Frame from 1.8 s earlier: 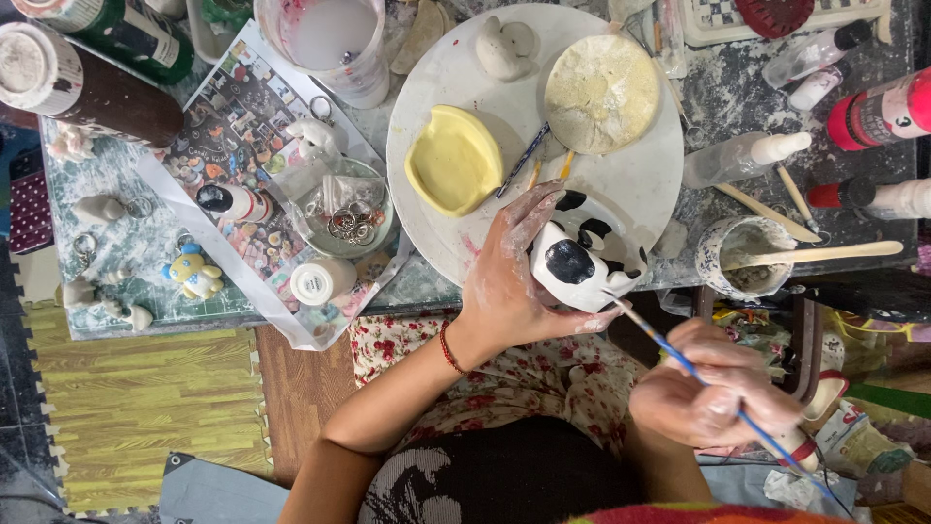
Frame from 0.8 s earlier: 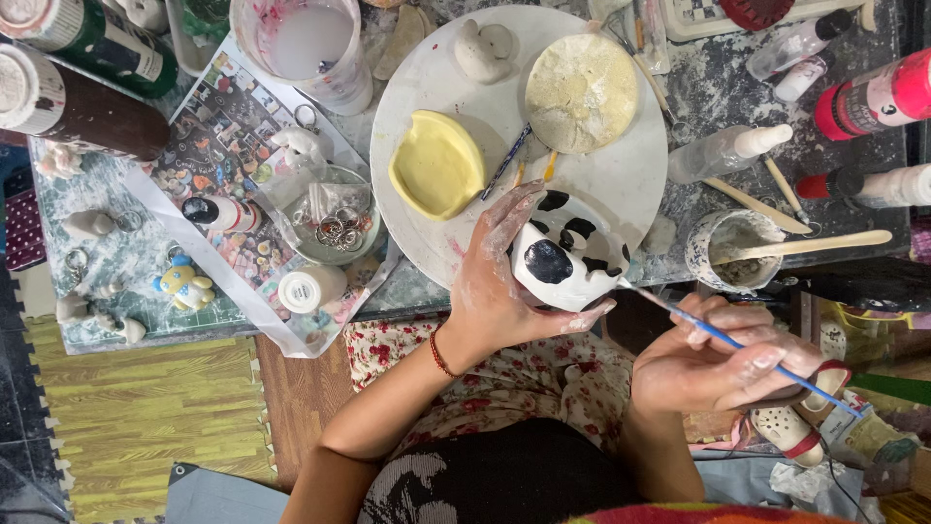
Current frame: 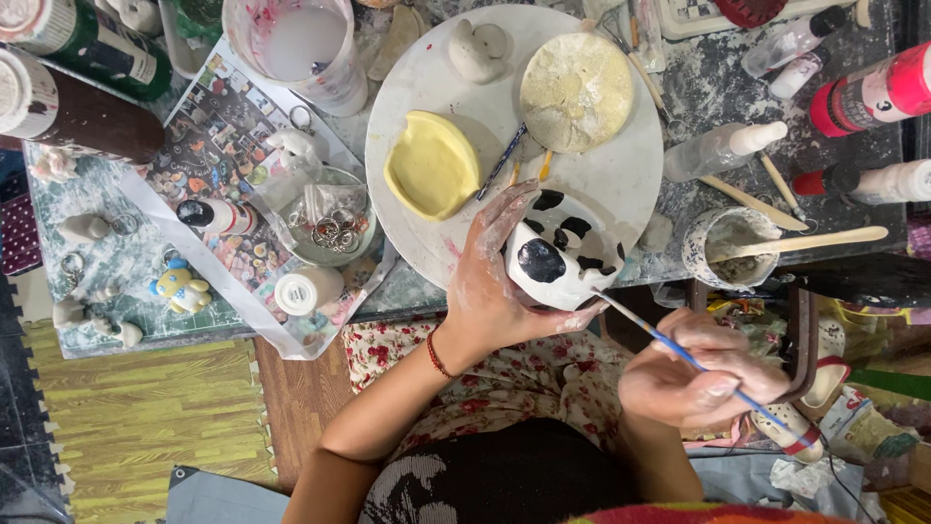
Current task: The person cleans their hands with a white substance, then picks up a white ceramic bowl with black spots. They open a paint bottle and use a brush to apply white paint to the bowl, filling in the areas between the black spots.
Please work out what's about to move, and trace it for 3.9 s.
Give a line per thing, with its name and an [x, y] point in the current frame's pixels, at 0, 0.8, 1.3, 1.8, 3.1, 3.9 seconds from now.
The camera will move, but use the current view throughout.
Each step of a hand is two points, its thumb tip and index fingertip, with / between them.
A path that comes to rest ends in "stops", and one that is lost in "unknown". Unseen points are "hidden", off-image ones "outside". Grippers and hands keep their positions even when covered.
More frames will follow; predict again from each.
long blue-handled paintbrush: [703, 371] [700, 367] [703, 379] [703, 382] [697, 391] [712, 387]
right hand: [740, 365]/[733, 350] [717, 372]/[709, 352] [714, 372]/[702, 361] [723, 376]/[714, 368] [723, 382]/[714, 362] [732, 388]/[726, 364]

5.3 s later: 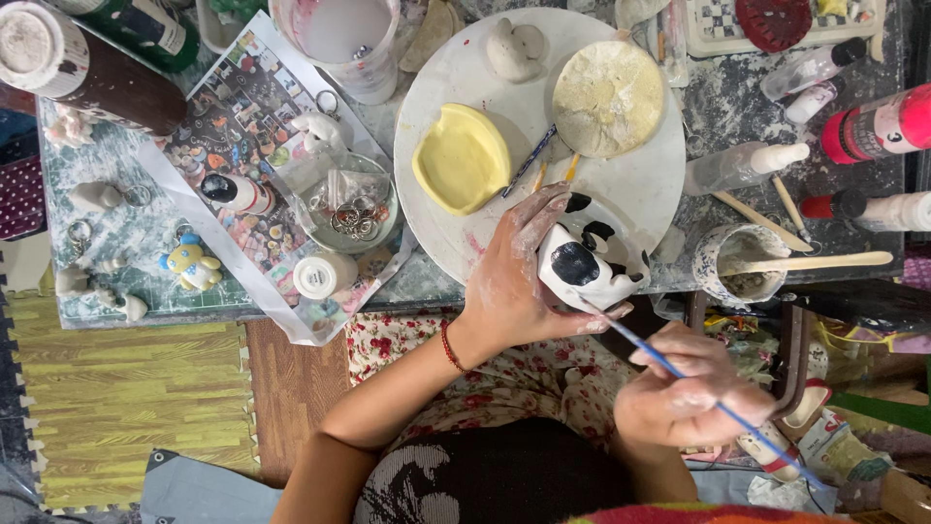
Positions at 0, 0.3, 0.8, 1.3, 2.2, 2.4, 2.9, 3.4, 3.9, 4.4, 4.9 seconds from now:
long blue-handled paintbrush: [700, 392] [709, 409] [723, 403] [719, 411] [678, 412] [625, 404] [673, 412] [651, 410] [689, 413] [702, 398] [750, 398]
right hand: [717, 398]/[754, 372] [716, 404]/[733, 386] [732, 398]/[777, 365] [732, 418]/[721, 373] [706, 412]/[709, 399] [647, 422]/[652, 420] [702, 432]/[710, 412] [629, 391]/[626, 396] [728, 423]/[724, 403] [716, 404]/[720, 387] [776, 415]/[764, 382]

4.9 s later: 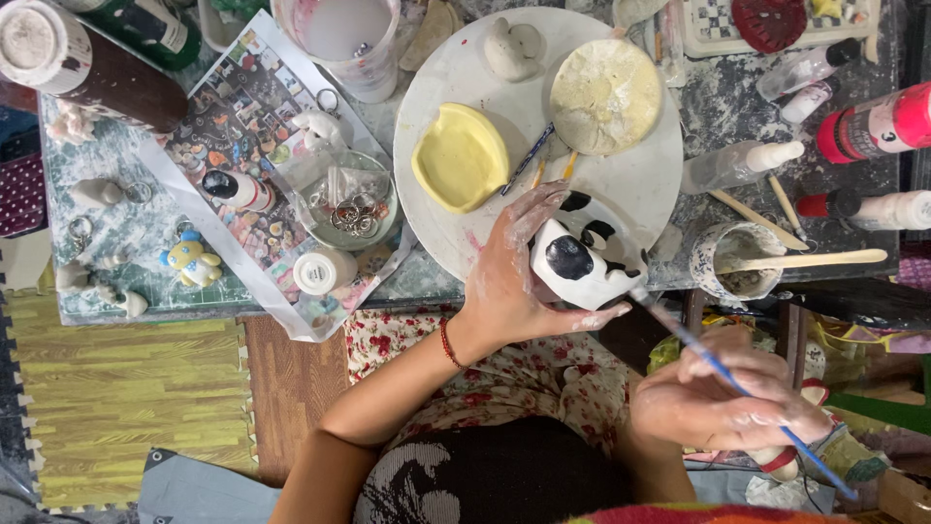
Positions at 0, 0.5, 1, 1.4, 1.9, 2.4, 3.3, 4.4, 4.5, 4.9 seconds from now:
white bowl with black spots: [586, 252] [595, 264] [643, 305] stops
long blue-handled paintbrush: [745, 393] [679, 330] [695, 378] [695, 386] [691, 388] [690, 385] [698, 381] stops
left hand: [609, 319]/[555, 198] [613, 342]/[567, 201] [613, 386]/[593, 235] [605, 379]/[600, 233] [605, 372]/[601, 238] [603, 375]/[600, 237] [595, 364]/[599, 236] stops
right hand: [770, 409]/[759, 376] [603, 332]/[660, 305] [655, 396]/[741, 329] [647, 390]/[746, 334] [646, 379]/[760, 330] [656, 386]/[760, 337] [653, 378]/[745, 334] [655, 368]/[740, 323] [657, 373]/[748, 328] [662, 382]/[745, 331]

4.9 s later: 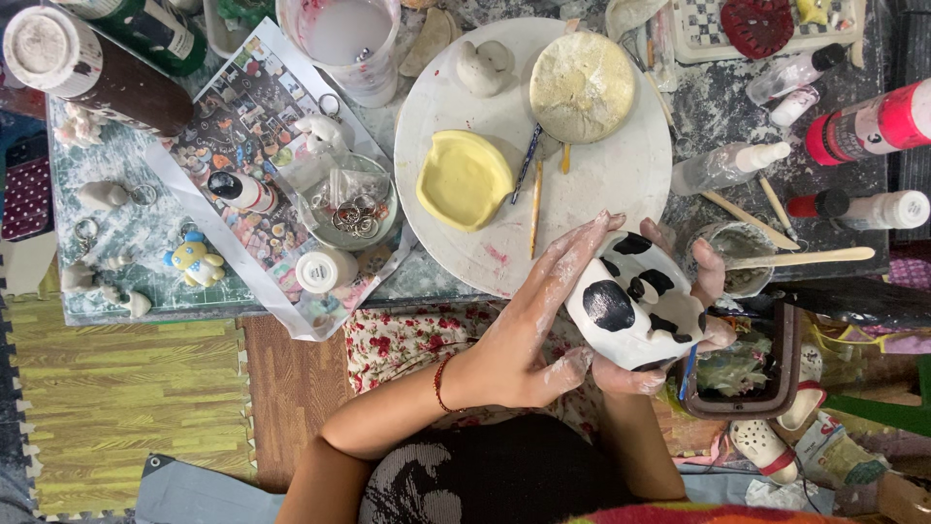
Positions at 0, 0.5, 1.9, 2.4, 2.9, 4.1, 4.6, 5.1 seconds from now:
white bowl with black spots: [636, 301] [668, 309] [642, 298] [603, 274] [575, 257] [571, 258] stops
long blue-handled paintbrush: [691, 373] [730, 376] [722, 344] [709, 334] [805, 392] [727, 403] [733, 399] [717, 424]
left hand: [591, 356]/[591, 235] [548, 281]/[583, 275] [585, 361]/[611, 243] [559, 332]/[603, 219] [558, 333]/[563, 191] [553, 334]/[566, 193] stops
right hand: [656, 378]/[734, 326] [653, 369]/[751, 311] [682, 359]/[730, 283] [673, 343]/[733, 294] [869, 449]/[806, 381] [732, 391]/[721, 379] [746, 397]/[740, 378] [730, 417]/[723, 407]

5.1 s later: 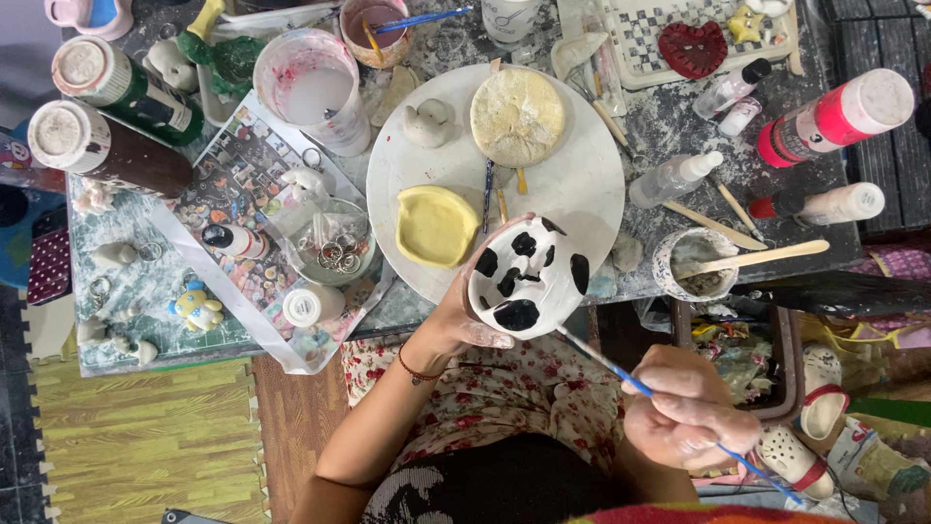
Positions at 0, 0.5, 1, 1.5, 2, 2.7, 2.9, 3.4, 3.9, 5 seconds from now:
long blue-handled paintbrush: [681, 416] [695, 393] [683, 403] [674, 389] [692, 399] [696, 401] [692, 396] [710, 405] [694, 372] [720, 383]
right hand: [691, 409]/[686, 400] [713, 424]/[758, 388] [715, 427]/[750, 385] [704, 425]/[699, 385] [719, 414]/[727, 380] [727, 415]/[721, 383] [726, 415]/[729, 377] [720, 401]/[724, 379] [710, 385]/[730, 351] [701, 360]/[726, 360]

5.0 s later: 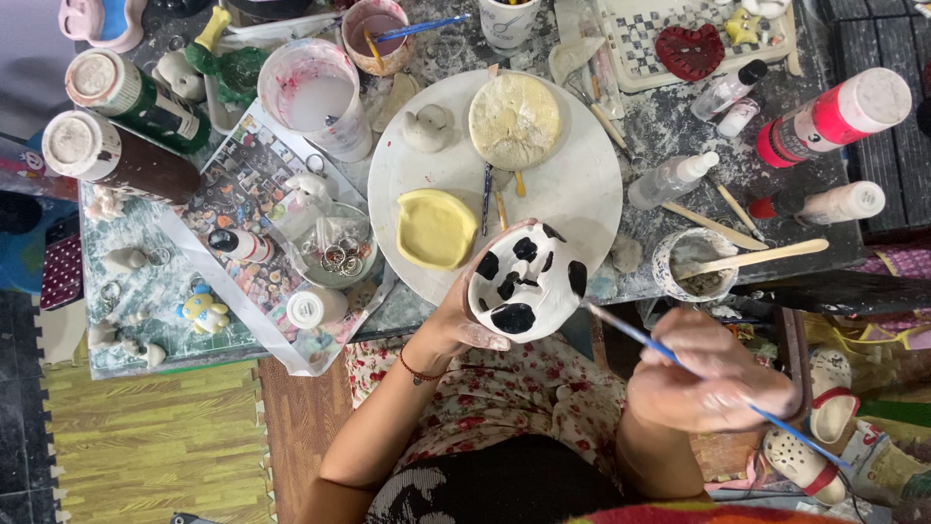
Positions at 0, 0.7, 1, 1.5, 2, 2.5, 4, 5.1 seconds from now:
long blue-handled paintbrush: [716, 383] [707, 399] [712, 327] [732, 315] [734, 320] [703, 299] [711, 388] [718, 379]
right hand: [697, 360]/[723, 360] [743, 397]/[719, 372] [725, 318]/[707, 307] [758, 306]/[728, 306] [745, 304]/[720, 300] [717, 288]/[696, 284] [683, 360]/[665, 350] [738, 393]/[728, 358]

